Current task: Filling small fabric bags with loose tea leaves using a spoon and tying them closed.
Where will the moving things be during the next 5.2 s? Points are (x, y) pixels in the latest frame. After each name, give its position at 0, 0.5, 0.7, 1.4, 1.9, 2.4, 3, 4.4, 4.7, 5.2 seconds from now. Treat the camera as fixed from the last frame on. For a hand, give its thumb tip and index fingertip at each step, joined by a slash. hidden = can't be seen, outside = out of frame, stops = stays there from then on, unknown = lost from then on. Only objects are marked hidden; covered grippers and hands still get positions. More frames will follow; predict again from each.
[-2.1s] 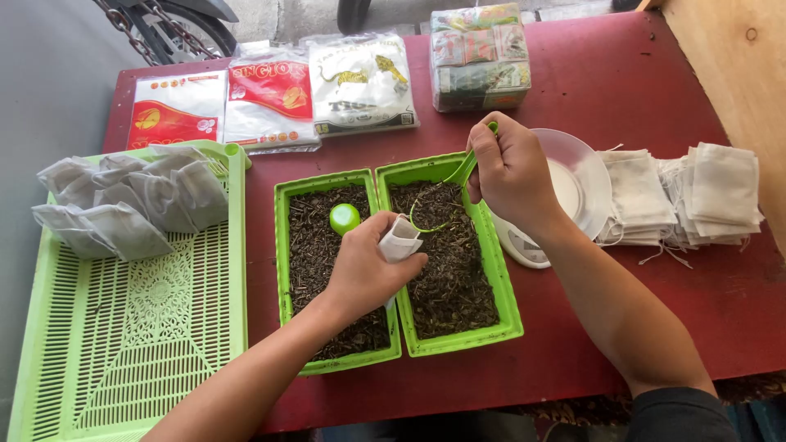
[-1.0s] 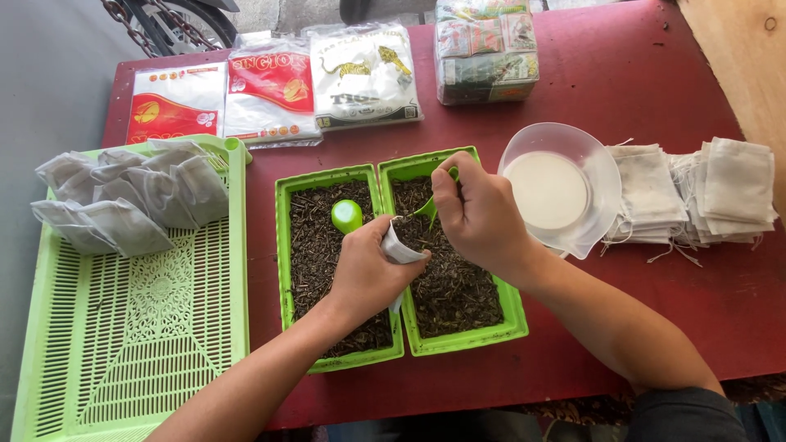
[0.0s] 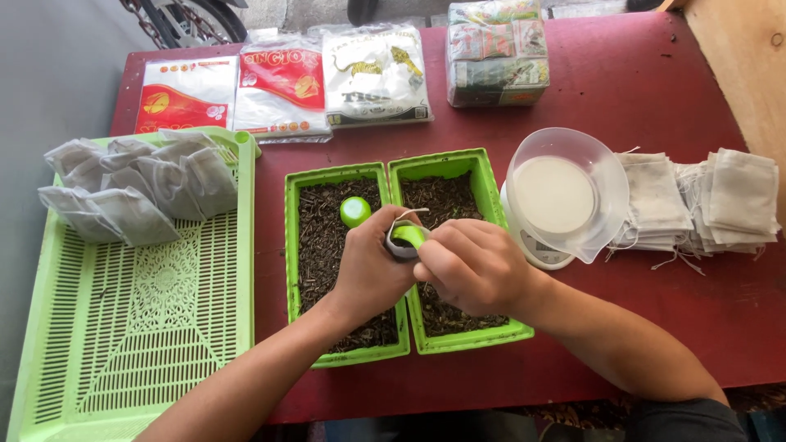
green plastic spoon: (414, 236) (418, 237) (424, 237) (474, 192) (470, 203) (471, 206) (426, 184) (447, 220) (469, 180) (448, 199)
left hand: (428, 251)/(418, 229) (424, 253)/(421, 229) (426, 254)/(421, 232) (450, 270)/(418, 212) (427, 249)/(410, 222) (422, 260)/(411, 222) (416, 244)/(410, 226) (416, 248)/(413, 231) (419, 245)/(413, 231) (418, 241)/(412, 233)
right hand: (420, 273)/(418, 251) (435, 291)/(437, 266) (447, 295)/(446, 271) (499, 204)/(500, 195) (486, 184)/(487, 181) (476, 174)/(483, 177) (436, 189)/(435, 189) (445, 201)/(440, 192) (471, 159)/(478, 158) (454, 185)/(458, 182)

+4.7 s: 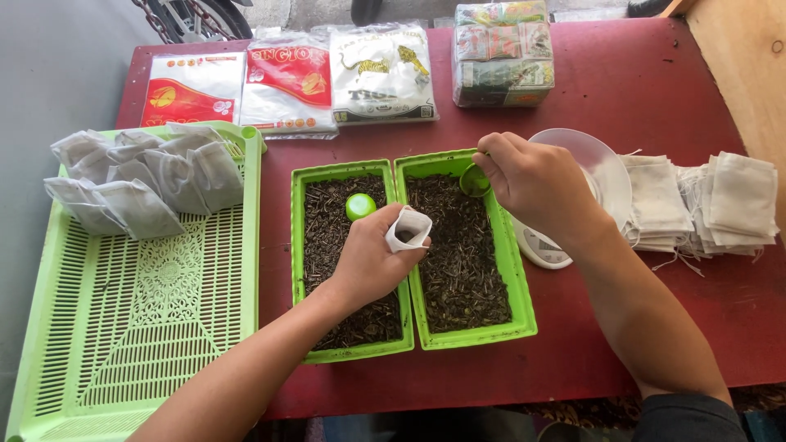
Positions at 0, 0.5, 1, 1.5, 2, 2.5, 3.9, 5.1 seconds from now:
green plastic spoon: (476, 178) (455, 196) (470, 165) (468, 168) (466, 172) (464, 175) (453, 191) (476, 213)
left hand: (426, 242)/(420, 227) (425, 238)/(419, 230) (421, 220)/(419, 233) (427, 228)/(419, 230) (426, 227)/(420, 227) (426, 227)/(421, 228) (424, 228)/(420, 227) (433, 247)/(419, 231)
right hand: (479, 158)/(485, 156) (462, 183)/(466, 180) (481, 163)/(481, 156) (477, 170)/(481, 173) (470, 170)/(477, 172) (471, 169)/(482, 168) (447, 196)/(465, 208) (478, 162)/(483, 188)

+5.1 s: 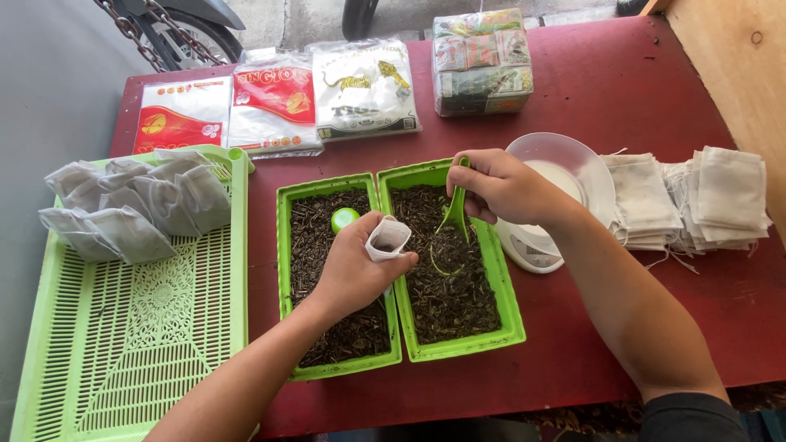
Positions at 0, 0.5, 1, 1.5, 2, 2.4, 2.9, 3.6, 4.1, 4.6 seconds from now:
green plastic spoon: (454, 221) (458, 221) (456, 225) (456, 220) (459, 206) (455, 204) (439, 200) (424, 231) (401, 236) (396, 233)
small white drawstring fabric bag: (388, 242) (389, 242) (388, 244) (390, 243) (392, 244) (391, 244) (394, 250) (403, 256) (396, 252) (393, 249)
left hand: (414, 258)/(400, 242) (411, 257)/(401, 242) (411, 259)/(402, 237) (414, 258)/(401, 235) (413, 257)/(402, 235) (413, 256)/(404, 243) (410, 255)/(404, 250) (426, 267)/(420, 251) (422, 261)/(416, 238) (414, 254)/(409, 225)
right hand: (453, 171)/(460, 197) (456, 174)/(458, 195) (450, 178)/(453, 196) (455, 169)/(456, 188) (462, 153)/(467, 174) (466, 149)/(465, 172) (463, 156)/(453, 179) (437, 218)/(438, 222) (412, 250)/(410, 243) (414, 261)/(407, 246)

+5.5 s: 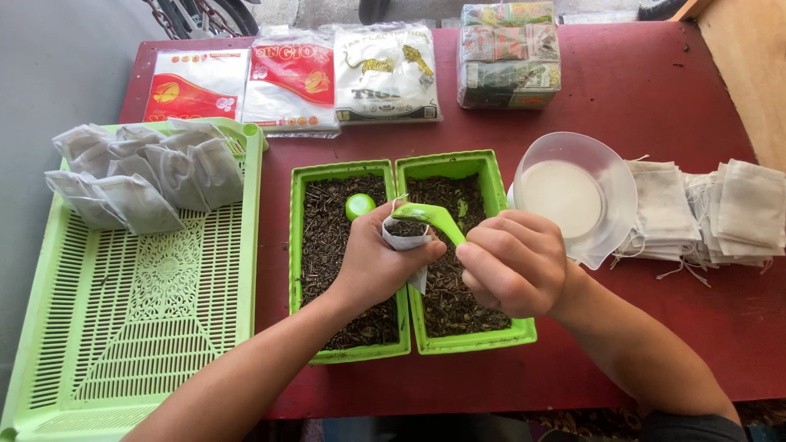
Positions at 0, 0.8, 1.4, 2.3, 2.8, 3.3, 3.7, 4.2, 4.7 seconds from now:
green plastic spoon: (437, 219) (441, 223) (429, 230) (450, 205) (489, 189) (478, 210) (485, 165) stops
small white drawstring fabric bag: (407, 239) (403, 243) (399, 244) (399, 235) (403, 232) (407, 233) (406, 235) (400, 231) (438, 237)
left hand: (441, 252)/(431, 229) (438, 248)/(429, 229) (428, 244)/(424, 223) (438, 244)/(420, 205) (429, 243)/(420, 219) (429, 244)/(424, 222) (428, 246)/(423, 224) (429, 243)/(416, 211) (431, 230)/(417, 226)
right hand: (465, 271)/(459, 252) (463, 281)/(445, 252) (448, 286)/(439, 261) (473, 255)/(453, 232) (517, 174)/(503, 177) (478, 191)/(485, 188) (488, 173)/(487, 151) (419, 261)/(409, 218) (455, 218)/(438, 187)

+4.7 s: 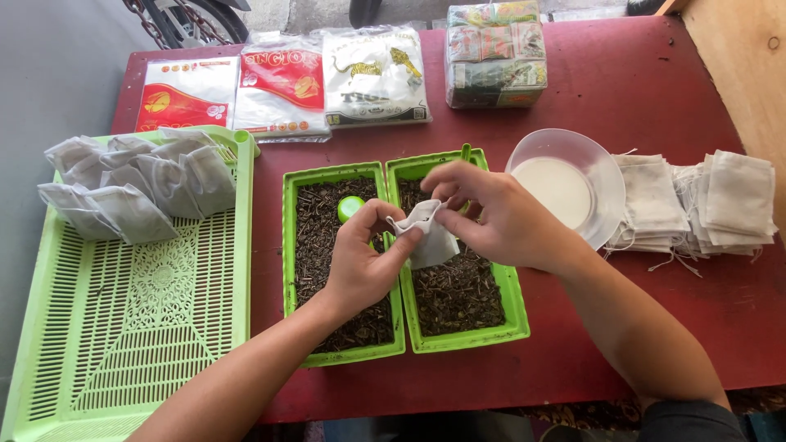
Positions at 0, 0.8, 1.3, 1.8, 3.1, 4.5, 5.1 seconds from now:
small white drawstring fabric bag: (426, 236) (431, 232) (419, 213) (417, 214) (415, 206) (435, 249) (450, 231)
left hand: (419, 229)/(406, 226) (401, 222)/(402, 220) (422, 235)/(406, 227) (426, 239)/(414, 234) (425, 237)/(410, 235) (398, 223)/(401, 229) (393, 215)/(391, 227)
right hand: (442, 216)/(424, 186) (454, 218)/(450, 219) (428, 245)/(425, 227) (422, 226)/(420, 213) (421, 253)/(414, 231) (410, 245)/(404, 211) (432, 233)/(435, 233)

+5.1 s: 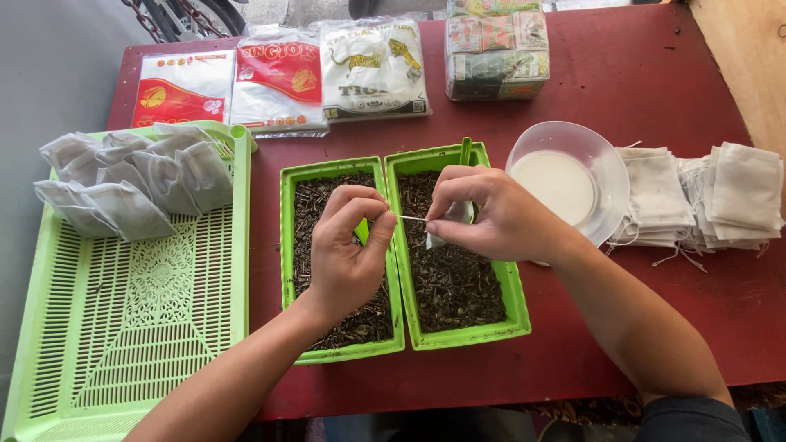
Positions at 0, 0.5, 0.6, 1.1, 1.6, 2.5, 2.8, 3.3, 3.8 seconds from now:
small white drawstring fabric bag: (448, 226) (458, 231) (461, 229) (509, 212) (587, 188) (558, 162) (573, 163) stops
left hand: (390, 210)/(388, 222) (390, 216)/(389, 233) (391, 214)/(390, 231) (423, 216)/(427, 206) (568, 186)/(568, 170) (547, 162)/(549, 159) (570, 155)/(573, 151) (443, 273)/(426, 271) (439, 269)/(424, 274)
right hand: (430, 229)/(433, 229) (448, 218)/(455, 220) (451, 215)/(458, 218) (509, 188)/(521, 189) (583, 162)/(586, 169) (568, 138)/(568, 121) (584, 121)/(586, 111) (436, 285)/(460, 288) (426, 289)/(445, 288)

